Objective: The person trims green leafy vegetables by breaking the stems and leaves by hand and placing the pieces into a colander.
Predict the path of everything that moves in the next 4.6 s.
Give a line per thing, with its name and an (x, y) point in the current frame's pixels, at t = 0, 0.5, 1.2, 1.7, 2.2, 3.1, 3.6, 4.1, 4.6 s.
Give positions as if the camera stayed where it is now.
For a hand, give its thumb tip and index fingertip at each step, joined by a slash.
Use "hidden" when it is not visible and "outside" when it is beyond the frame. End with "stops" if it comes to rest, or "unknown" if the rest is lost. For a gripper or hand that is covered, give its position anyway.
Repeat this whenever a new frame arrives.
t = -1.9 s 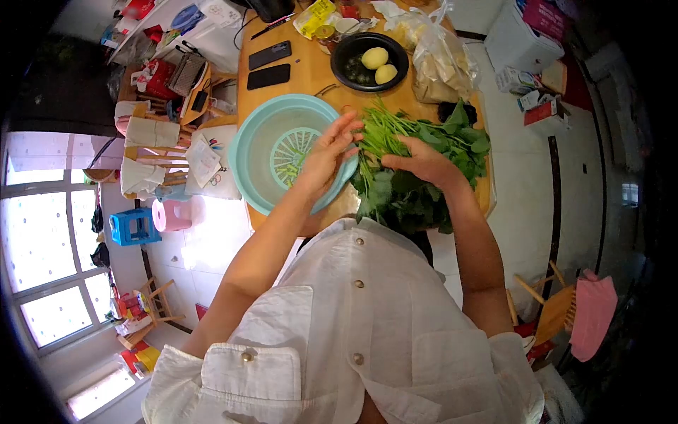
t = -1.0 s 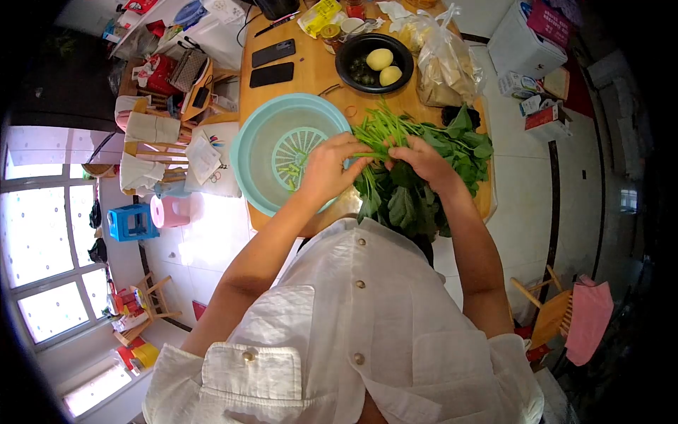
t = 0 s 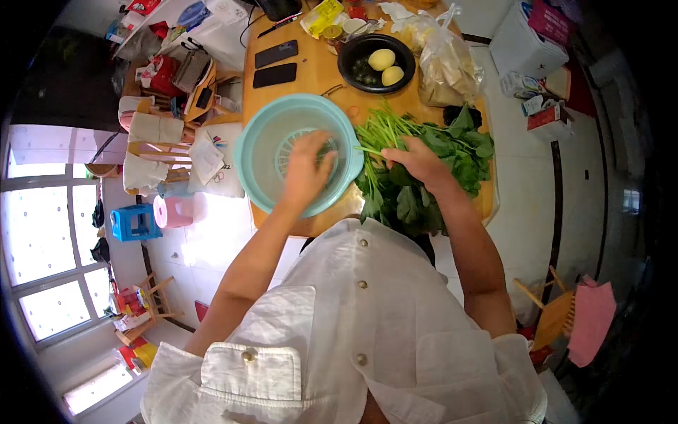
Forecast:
light blue plastic colander: (298, 155) (298, 155) (298, 155) (298, 155) (298, 155) (290, 150) (259, 137) stops
small bunch of leafy green stalks: (411, 191) (404, 192) (409, 194) (409, 197) (419, 192) (432, 184) (355, 197) (320, 190) (326, 196)
left hand: (327, 153)/(320, 143) (370, 166)/(366, 166) (361, 145)/(362, 134) (367, 161)/(362, 159) (310, 159)/(304, 148) (319, 204)/(318, 187) (268, 184)/(277, 174) (301, 218)/(307, 203) (321, 188)/(315, 168)
right hand: (385, 152)/(387, 157) (386, 150)/(379, 150) (382, 175)/(380, 169) (377, 168)/(380, 172) (394, 155)/(396, 163) (437, 130)/(422, 126) (342, 146)/(337, 151) (335, 154)/(336, 156) (335, 184)/(346, 174)

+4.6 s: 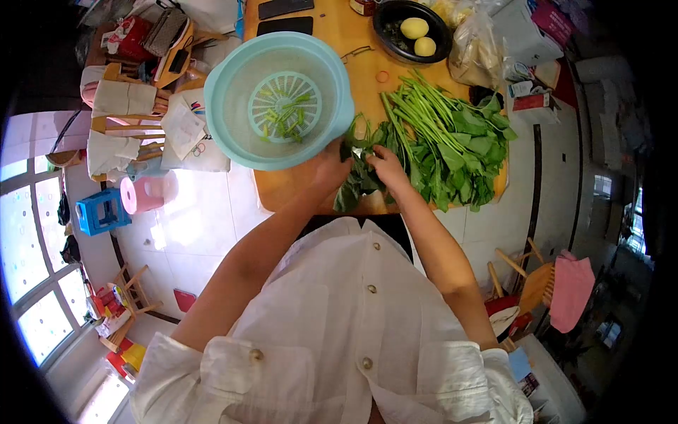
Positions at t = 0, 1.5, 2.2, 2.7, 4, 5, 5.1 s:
small bunch of leafy green stalks: (358, 170) (378, 177) stops
thick green stalk with leaves: (398, 129) (430, 137) (438, 122) (432, 126) (432, 126) (422, 124) (418, 119)
left hand: (351, 160)/(342, 137) (425, 108)/(424, 119) (434, 101)/(438, 104) (422, 99)/(430, 114) (420, 110)/(422, 105) (401, 95)/(399, 99) (393, 92)/(391, 101)
right hand: (366, 156)/(373, 145) (445, 121)/(440, 114) (450, 88)/(443, 83) (441, 110)/(441, 107) (449, 127)/(445, 122) (468, 98)/(470, 100) (477, 94)/(479, 93)

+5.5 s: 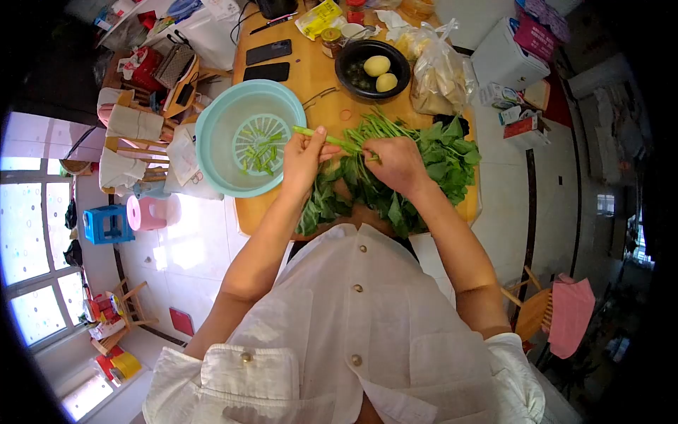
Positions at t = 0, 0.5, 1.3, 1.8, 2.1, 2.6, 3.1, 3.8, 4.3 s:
thick green stalk with leaves: (355, 148) (323, 140) (253, 144) (304, 146) (344, 154) (354, 166) (359, 172) (386, 165) (371, 180)
left hand: (322, 127)/(324, 139) (284, 129)/(292, 139) (193, 164)/(203, 159) (265, 148)/(276, 149) (303, 160)/(306, 155) (313, 173)/(309, 172) (305, 163)/(318, 160) (305, 161)/(312, 165) (345, 192)/(344, 198)
right hand: (369, 157)/(374, 151) (423, 115)/(424, 115) (326, 149)/(323, 150) (355, 144)/(350, 124) (353, 161)/(345, 147) (351, 172)/(349, 164) (358, 174)/(356, 168) (372, 170)/(369, 164) (367, 184)/(365, 177)

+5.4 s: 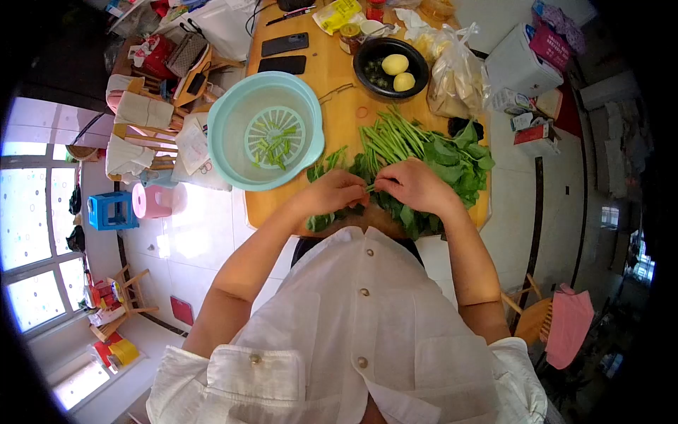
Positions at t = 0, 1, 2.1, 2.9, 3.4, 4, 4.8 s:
thick green stalk with leaves: (390, 185) (345, 182) hidden hidden hidden hidden hidden
handful of leafy green stems: hidden hidden (406, 175) (400, 177) (413, 184) (435, 191) (393, 196)
left hand: (365, 196)/(364, 206) (287, 150)/(271, 132) (366, 147)/(380, 126) (344, 154)/(338, 153) (361, 171)/(363, 160) (299, 137)/(302, 133) (374, 183)/(373, 176)
right hand: (380, 185)/(382, 183) (344, 160)/(342, 154) (395, 161)/(392, 158) (382, 158)/(385, 167) (389, 166)/(393, 176) (412, 164)/(408, 184) (381, 176)/(383, 192)

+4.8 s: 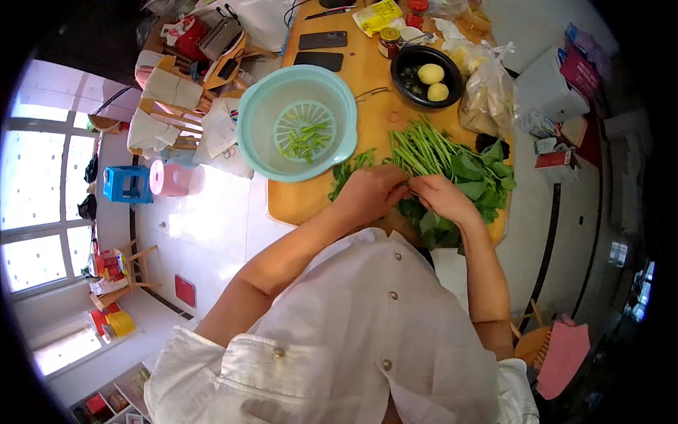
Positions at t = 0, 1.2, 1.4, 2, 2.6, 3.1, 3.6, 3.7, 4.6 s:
handful of leafy green stems: (426, 204) (451, 205) (446, 204) (393, 197) (375, 191) (369, 190) (364, 199) stops
left hand: (403, 189)/(403, 182) (320, 133)/(320, 127) (336, 143)/(332, 126) (384, 178)/(388, 173) (371, 192)/(363, 178) (367, 194)/(357, 167) (351, 175)/(349, 175) (337, 156)/(336, 160) (283, 138)/(284, 130)
right hand: (410, 183)/(410, 198) (439, 174)/(427, 186) (431, 168)/(417, 180) (391, 165)/(382, 163) (384, 169)/(380, 174) (388, 180)/(385, 182) (378, 181)/(376, 185) (380, 180)/(378, 182) (311, 138)/(313, 130)

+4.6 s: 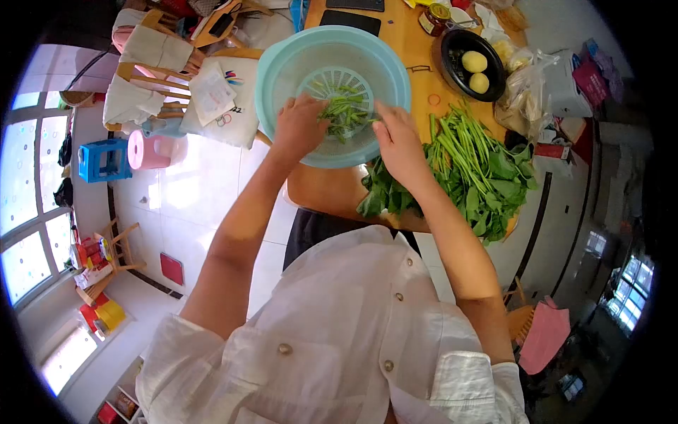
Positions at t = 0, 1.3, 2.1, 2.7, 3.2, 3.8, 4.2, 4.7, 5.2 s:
leafy green stalk: hidden hidden (482, 191) (503, 198) (508, 216) (516, 209) (505, 205) (496, 210) (502, 217)
left hand: (326, 114)/(326, 104) (324, 122)/(325, 100) (397, 172)/(409, 151) (458, 175)/(451, 174) (483, 200)/(476, 202) (413, 128)/(415, 142) (464, 184)/(452, 186) (452, 166)/(458, 139) (456, 158)/(454, 156)
right hand: (378, 125)/(377, 113) (374, 148)/(373, 140) (493, 174)/(491, 168) (507, 196)/(503, 186) (501, 206)/(497, 201) (510, 193)/(505, 186) (494, 197)/(493, 186) (483, 191)/(482, 187) (487, 192)/(483, 188)

